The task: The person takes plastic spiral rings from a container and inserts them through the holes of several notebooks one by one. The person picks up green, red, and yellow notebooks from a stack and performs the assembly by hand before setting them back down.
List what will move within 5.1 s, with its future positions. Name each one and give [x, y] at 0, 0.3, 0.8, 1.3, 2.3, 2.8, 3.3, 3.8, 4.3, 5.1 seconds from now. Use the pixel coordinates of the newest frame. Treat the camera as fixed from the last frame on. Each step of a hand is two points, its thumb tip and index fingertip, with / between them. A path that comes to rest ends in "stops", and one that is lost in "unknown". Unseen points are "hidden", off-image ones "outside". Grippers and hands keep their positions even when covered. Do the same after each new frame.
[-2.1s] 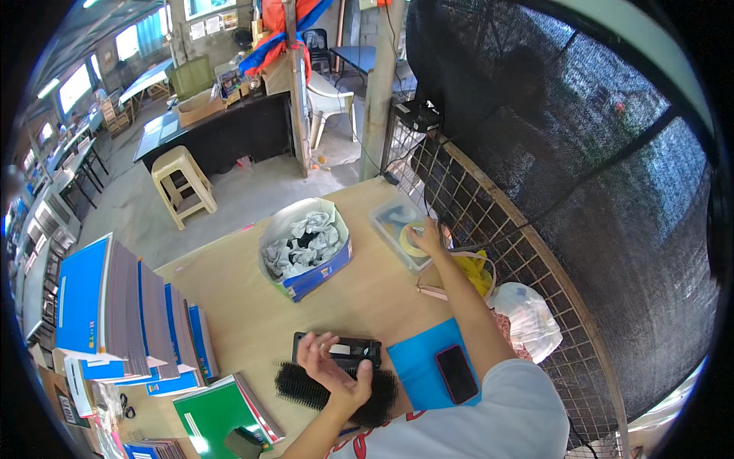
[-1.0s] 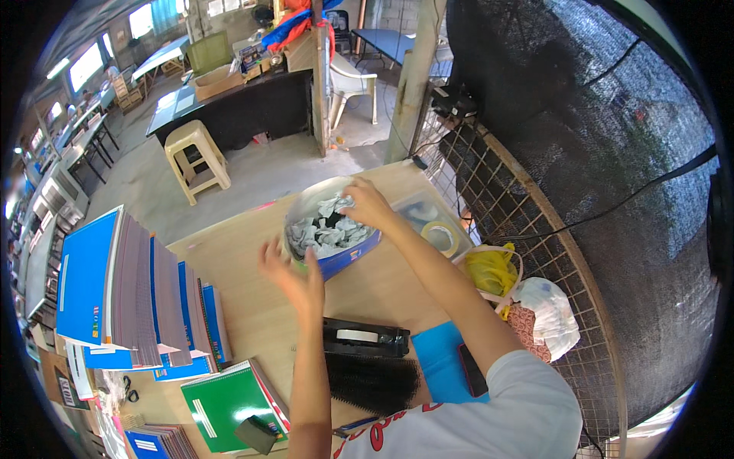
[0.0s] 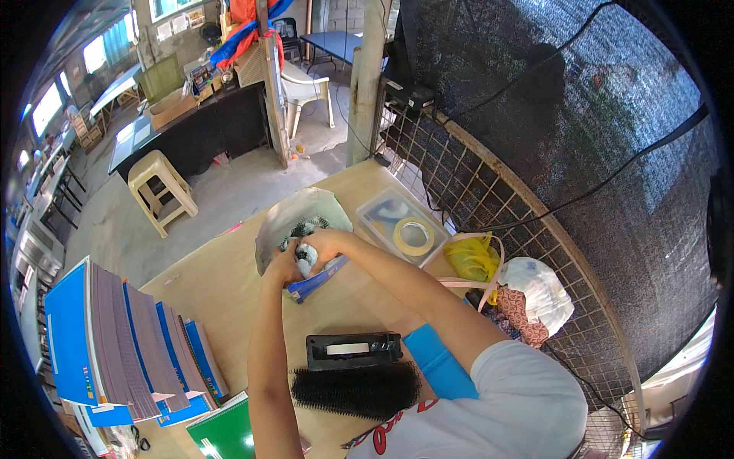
blue cardboard box of paper scraps: [304, 243] [300, 247] [293, 252] [300, 252] [315, 255] [308, 235] [365, 182] [372, 184] [313, 212] [295, 240]
clear plastic container with tape roll: [401, 228] [401, 228] [401, 228] [401, 228] [421, 230] [418, 247] [417, 243] [420, 239] [405, 238] [422, 218]
left hand: [303, 285]/[293, 240] [302, 283]/[276, 253] [270, 259]/[248, 256] [275, 274]/[262, 268] [265, 280]/[271, 277] [260, 253]/[273, 251] [323, 188]/[331, 185] [337, 197]/[314, 203] [269, 232]/[267, 207] [244, 241]/[220, 224]
right hand: [316, 281]/[301, 244] [295, 281]/[297, 241] [296, 291]/[282, 249] [296, 293]/[282, 278] [429, 218]/[428, 207] [433, 237]/[433, 226] [432, 229]/[434, 225] [445, 240]/[447, 240] [421, 219]/[418, 215] [477, 245]/[471, 234]

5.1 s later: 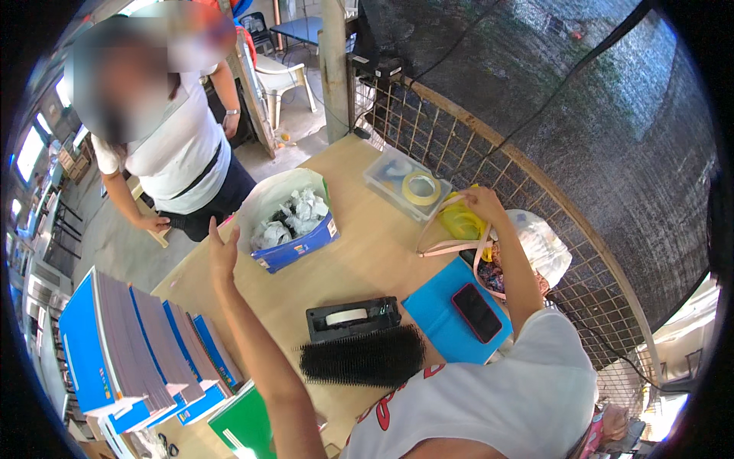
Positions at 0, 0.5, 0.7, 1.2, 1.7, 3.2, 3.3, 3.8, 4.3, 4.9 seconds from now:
blue cardboard box of paper scraps: [287, 220] [287, 220] [287, 220] [287, 220] [287, 220] [287, 220] [287, 220] [287, 220] [277, 223] [344, 190]
floral bag with pink straps: [498, 270] [519, 278] [516, 276] [548, 295] [525, 286] [511, 276] stops
black tape dispenser: [352, 318] [352, 318] [352, 318] [352, 318] [352, 318] [353, 316] [350, 318] [378, 253] [386, 251] [386, 251]
bundle of black spiral coils: [362, 357] [362, 357] [362, 357] [362, 357] [362, 357] [366, 365] [364, 363] [387, 292] [394, 296] [394, 296]
left hand: [239, 228]/[214, 217] [291, 315]/[260, 300] [275, 332]/[241, 314] [500, 272]/[497, 221] [531, 349]/[536, 328] [348, 362]/[318, 365] [359, 361]/[337, 359] [390, 305]/[370, 305] [263, 272]/[236, 272] [312, 217]/[285, 202]
right hand: [464, 204]/[457, 194] [432, 247]/[431, 236] [482, 190]/[483, 187] [537, 240]/[535, 228] [529, 304]/[527, 288] [384, 325]/[377, 289] [383, 324]/[376, 291] [412, 264]/[402, 228] [307, 198]/[313, 174] [387, 207]/[393, 175]

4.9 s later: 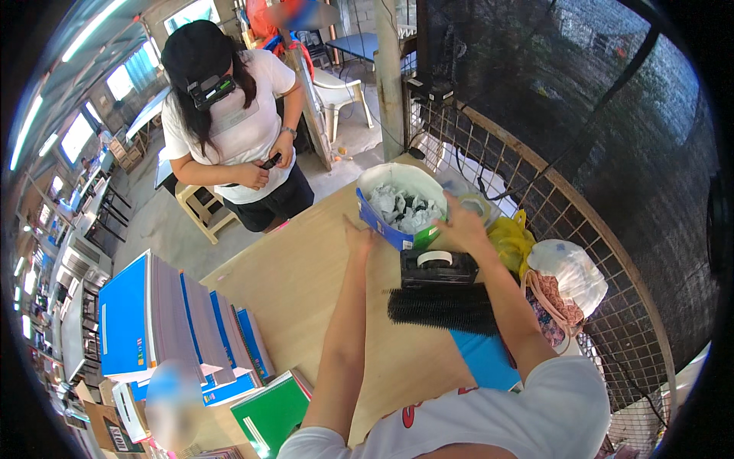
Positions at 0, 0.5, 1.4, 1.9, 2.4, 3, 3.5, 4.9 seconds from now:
stack of green notebooks: [273, 414] [273, 414] [273, 414] [284, 410] [293, 413] [299, 409] [305, 418] [302, 432]
small dark green pad: [303, 437] [303, 437] [303, 437] [303, 437] [325, 412] [434, 354] stops
left hand: [369, 229]/[345, 212] [438, 354]/[407, 328] outside [244, 431]/[247, 420] [273, 412]/[273, 409] [270, 416]/[267, 418] [271, 421]/[268, 423] [283, 445]/[261, 436]

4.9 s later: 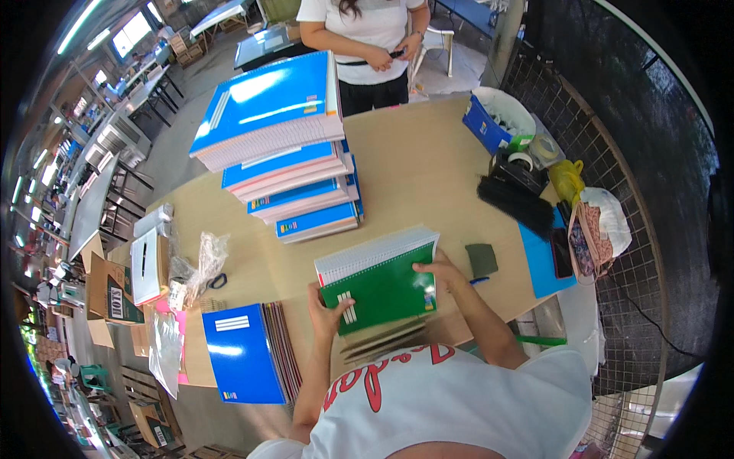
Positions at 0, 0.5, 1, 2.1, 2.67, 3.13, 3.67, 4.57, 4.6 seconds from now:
stack of green notebooks: [378, 285] [382, 261] [383, 265] [434, 232] [438, 220] [426, 205] [418, 204] [403, 204] [403, 204]
small dark green pad: [481, 259] [481, 259] [481, 259] [481, 259] [481, 259] [481, 259] [481, 259] [486, 236] [484, 232]
blue-handled pliers: [478, 280] [478, 280] [478, 280] [497, 278] [518, 270] stops
brown cardboard holder: [385, 342] [385, 342] [385, 342] [385, 342] [382, 336] [445, 279] [433, 282] stops
left hand: [352, 298]/[329, 286] [359, 288]/[333, 257] [353, 268]/[342, 270] [409, 230]/[394, 234] [404, 207]/[401, 225] [397, 196]/[395, 202] [389, 197]/[379, 208] [379, 299]/[379, 261] [382, 306]/[385, 268]
right hand: [411, 271]/[410, 252] [415, 269]/[420, 245] [406, 245]/[415, 242] [492, 294]/[502, 273] [404, 340]/[403, 320] [467, 288]/[470, 272] [455, 211]/[457, 212] [483, 256]/[499, 225] [483, 253]/[499, 222]

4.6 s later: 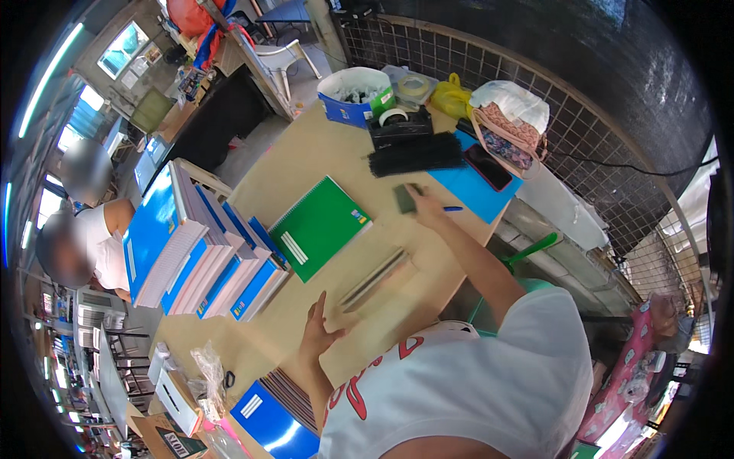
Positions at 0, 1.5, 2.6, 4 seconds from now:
left hand: [346, 326]/[327, 295] [364, 434]/[328, 427] outside [403, 444]/[400, 437]
right hand: [411, 220]/[406, 184] [368, 358]/[336, 349] [402, 444]/[400, 446] [389, 425]/[390, 426]

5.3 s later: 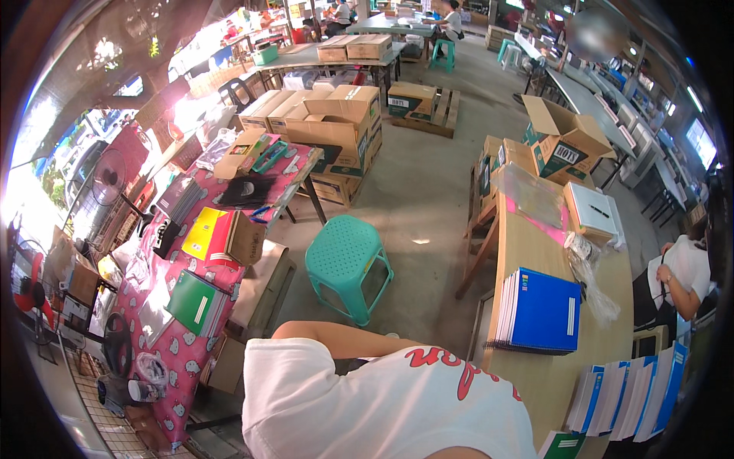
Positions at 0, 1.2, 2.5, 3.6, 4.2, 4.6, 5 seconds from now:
stack of green notebooks: [562, 446] [562, 446] outside outside outside outside outside
left hand: [445, 382]/[446, 379] [573, 278]/[601, 230] [554, 444]/[560, 435] [543, 440]/[562, 429] [533, 451]/[549, 446] [555, 456]/[569, 450] [562, 448]/[572, 445]
right hand: [457, 369]/[453, 367] [465, 435]/[480, 431] outside outside outside outside outside

